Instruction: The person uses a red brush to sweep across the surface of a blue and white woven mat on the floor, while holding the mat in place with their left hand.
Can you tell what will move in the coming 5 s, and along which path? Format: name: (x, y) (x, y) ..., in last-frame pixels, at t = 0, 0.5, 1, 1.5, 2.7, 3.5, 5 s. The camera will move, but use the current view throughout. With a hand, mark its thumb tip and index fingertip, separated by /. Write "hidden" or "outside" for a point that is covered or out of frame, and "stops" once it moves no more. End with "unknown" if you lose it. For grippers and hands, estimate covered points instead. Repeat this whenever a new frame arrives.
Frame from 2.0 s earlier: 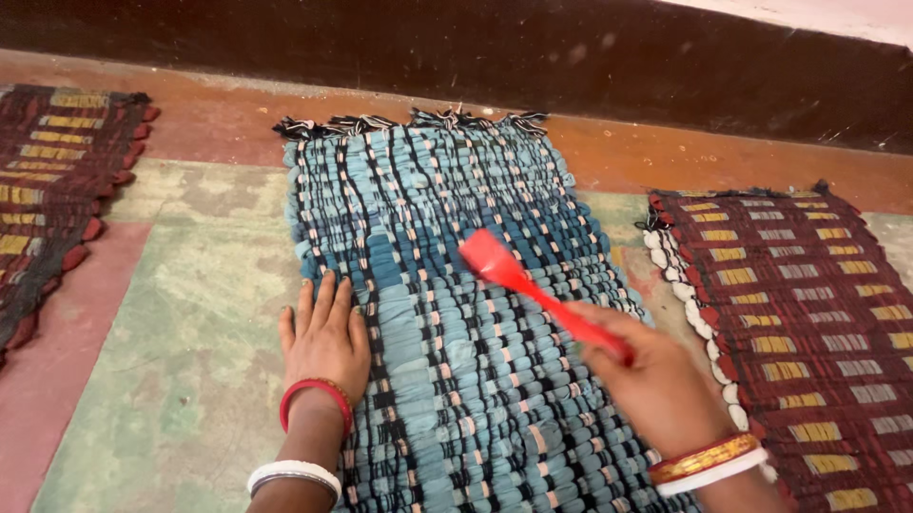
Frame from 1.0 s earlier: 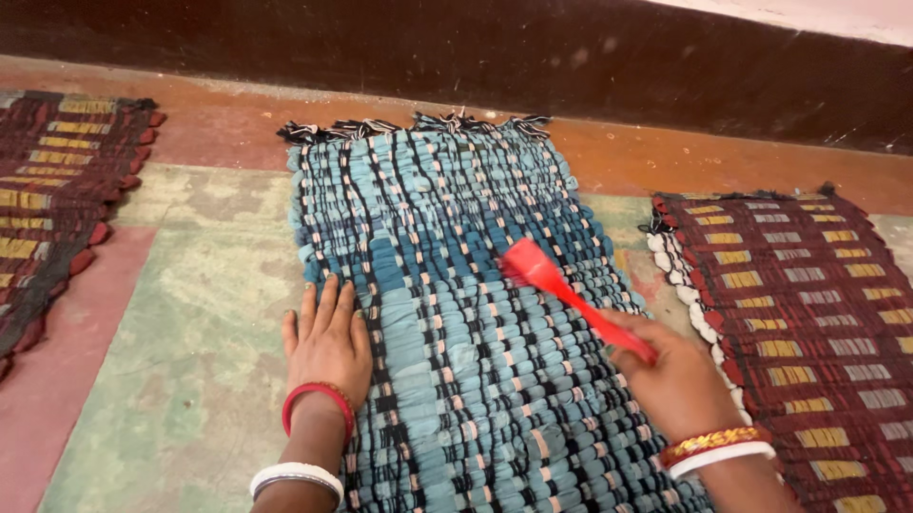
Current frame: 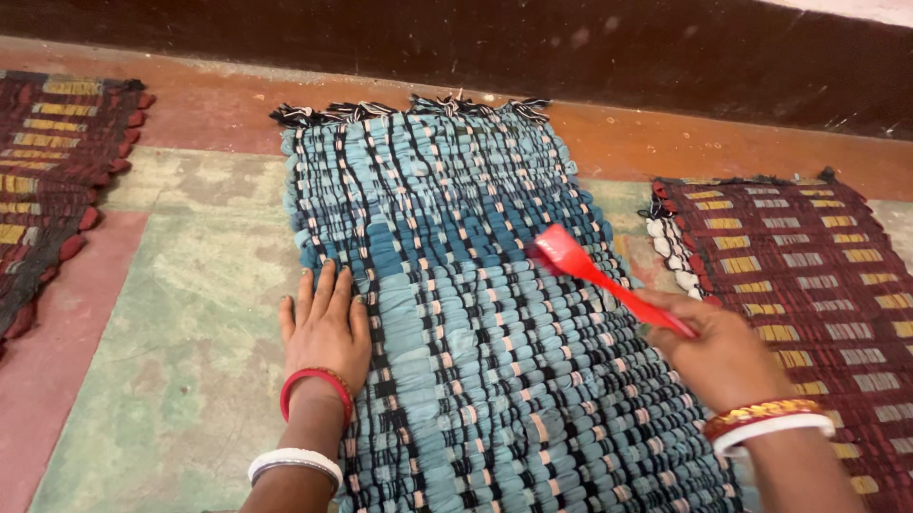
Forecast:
red long-handled brush: (611, 285) (606, 283) (542, 289) (648, 278) (624, 275) (636, 280) (672, 284)
right hand: (656, 339)/(651, 307) (642, 333)/(638, 302) (585, 339)/(575, 304) (682, 324)/(685, 291) (663, 329)/(659, 294) (678, 332)/(674, 297) (707, 334)/(706, 302)

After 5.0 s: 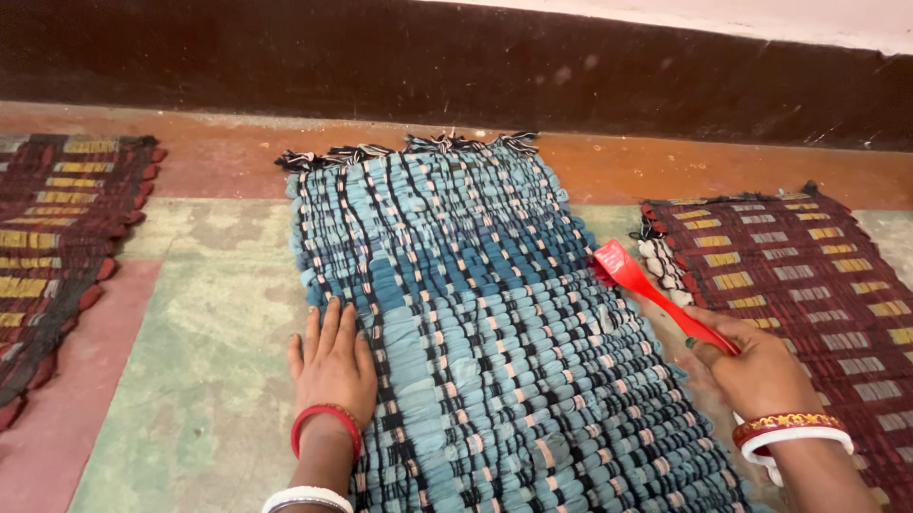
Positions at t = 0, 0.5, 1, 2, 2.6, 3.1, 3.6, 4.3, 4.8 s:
red long-handled brush: (662, 301) (670, 301) (401, 336) (384, 351) (377, 340) (364, 326) (427, 317) (451, 315) (458, 330)
left hand: (360, 339)/(346, 307) (359, 343)/(344, 306) (327, 340)/(302, 310) (320, 339)/(295, 310) (326, 339)/(291, 307) (327, 340)/(302, 303) (325, 335)/(301, 301) (330, 335)/(308, 300) (331, 336)/(311, 302)
right hand: (699, 347)/(697, 316) (689, 349)/(702, 312) (441, 395)/(435, 342) (417, 395)/(416, 352) (417, 379)/(411, 342) (402, 377)/(393, 327) (460, 362)/(458, 317) (488, 361)/(490, 325) (502, 382)/(499, 348)

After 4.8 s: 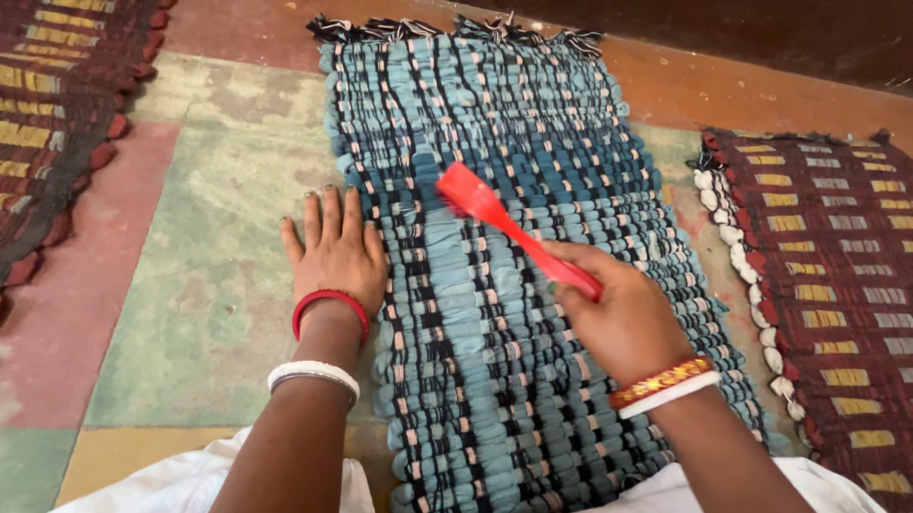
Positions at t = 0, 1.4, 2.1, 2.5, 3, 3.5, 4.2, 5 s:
red long-handled brush: (516, 232) (508, 231) (527, 228) (431, 240) (454, 224) (543, 224) (558, 220) (595, 211)
left hand: (370, 227)/(348, 188) (363, 227)/(337, 188) (366, 235)/(346, 196) (363, 233)/(339, 194) (365, 232)/(346, 193) (367, 231)/(349, 190) (369, 229)/(351, 188) (395, 227)/(371, 188)
right hand: (560, 290)/(556, 256) (545, 290)/(544, 243) (559, 285)/(553, 227) (465, 308)/(459, 251) (501, 301)/(489, 248) (577, 282)/(572, 233) (594, 278)/(591, 235) (626, 266)/(624, 226)

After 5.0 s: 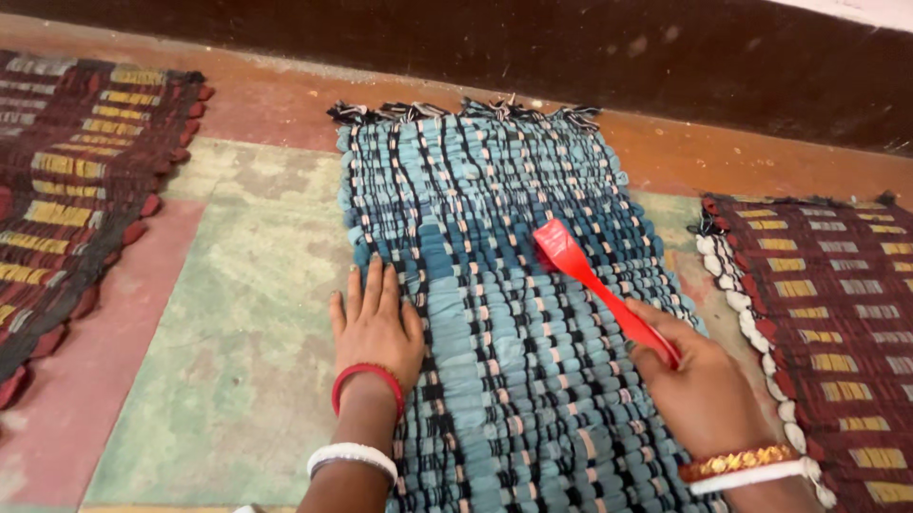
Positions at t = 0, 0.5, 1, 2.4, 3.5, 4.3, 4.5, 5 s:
red long-handled brush: (602, 292) (515, 302) (536, 283) (576, 291) (486, 308) (525, 315) (577, 306) (490, 314)
right hand: (637, 349)/(632, 306) (563, 374)/(555, 330) (577, 357)/(571, 307) (612, 356)/(609, 310) (538, 371)/(532, 325) (562, 371)/(557, 323) (614, 360)/(614, 317) (530, 380)/(522, 331)

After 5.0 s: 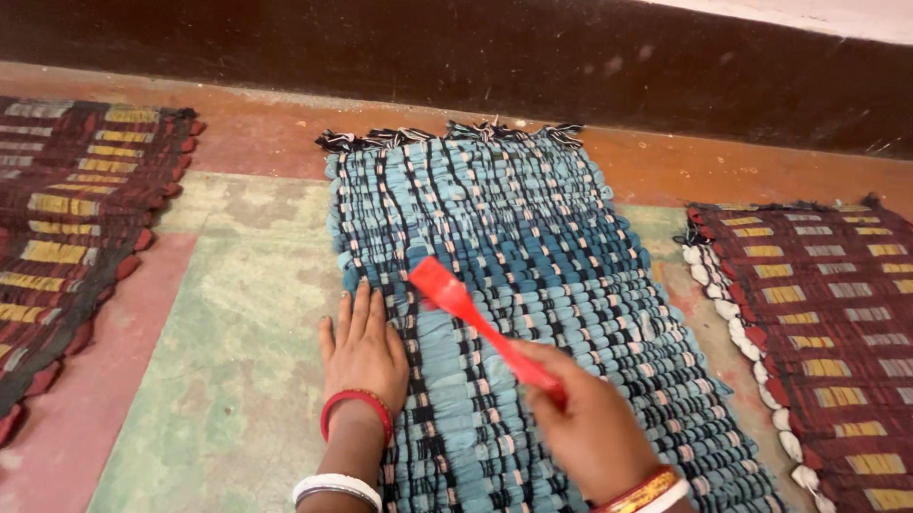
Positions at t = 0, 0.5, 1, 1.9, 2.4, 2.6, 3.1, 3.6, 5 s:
red long-handled brush: (485, 329) (551, 300) (590, 302) (596, 292) (638, 292) (600, 285) (624, 290) (626, 286) (605, 298)
left hand: (389, 328)/(372, 291) (388, 327)/(373, 291) (386, 328)/(369, 291) (383, 325)/(369, 289) (383, 324)/(368, 287) (383, 324)/(368, 286) (384, 324)/(369, 286) (396, 326)/(372, 283) (386, 314)/(363, 271)
right hand: (527, 394)/(517, 344) (587, 368)/(584, 320) (628, 353)/(621, 314) (627, 346)/(619, 307) (668, 343)/(661, 306) (636, 344)/(632, 306) (661, 344)/(656, 308) (655, 337)/(654, 305) (643, 349)/(637, 313)

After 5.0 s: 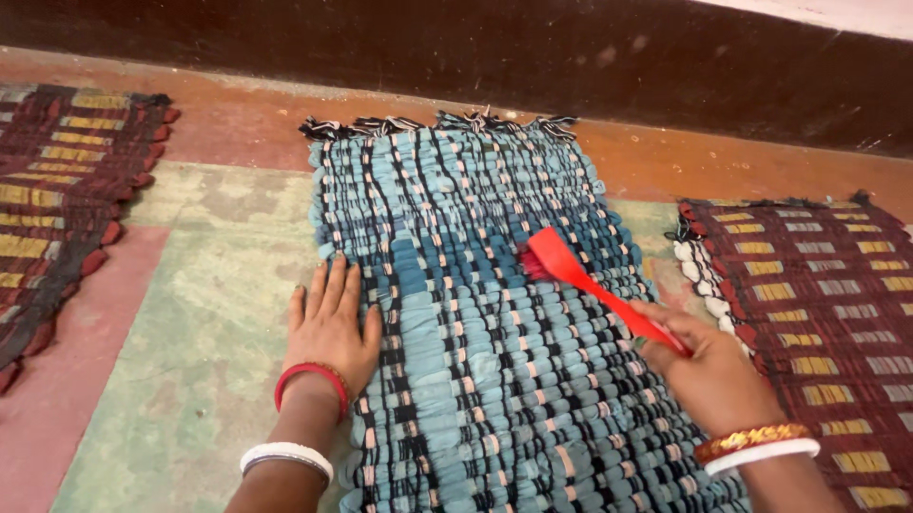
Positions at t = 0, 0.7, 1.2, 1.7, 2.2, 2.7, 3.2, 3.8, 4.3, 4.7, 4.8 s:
red long-handled brush: (603, 295) (611, 292) (558, 302) (569, 283) (640, 284) (580, 296) (537, 296) (552, 291) (630, 283) (611, 283) (636, 280)
right hand: (643, 350)/(637, 312) (651, 346)/(639, 305) (597, 355)/(587, 316) (605, 347)/(600, 301) (673, 338)/(670, 300) (615, 347)/(609, 310) (587, 357)/(579, 314) (594, 351)/(587, 312) (665, 334)/(664, 300) (646, 338)/(643, 299) (665, 334)/(667, 295)

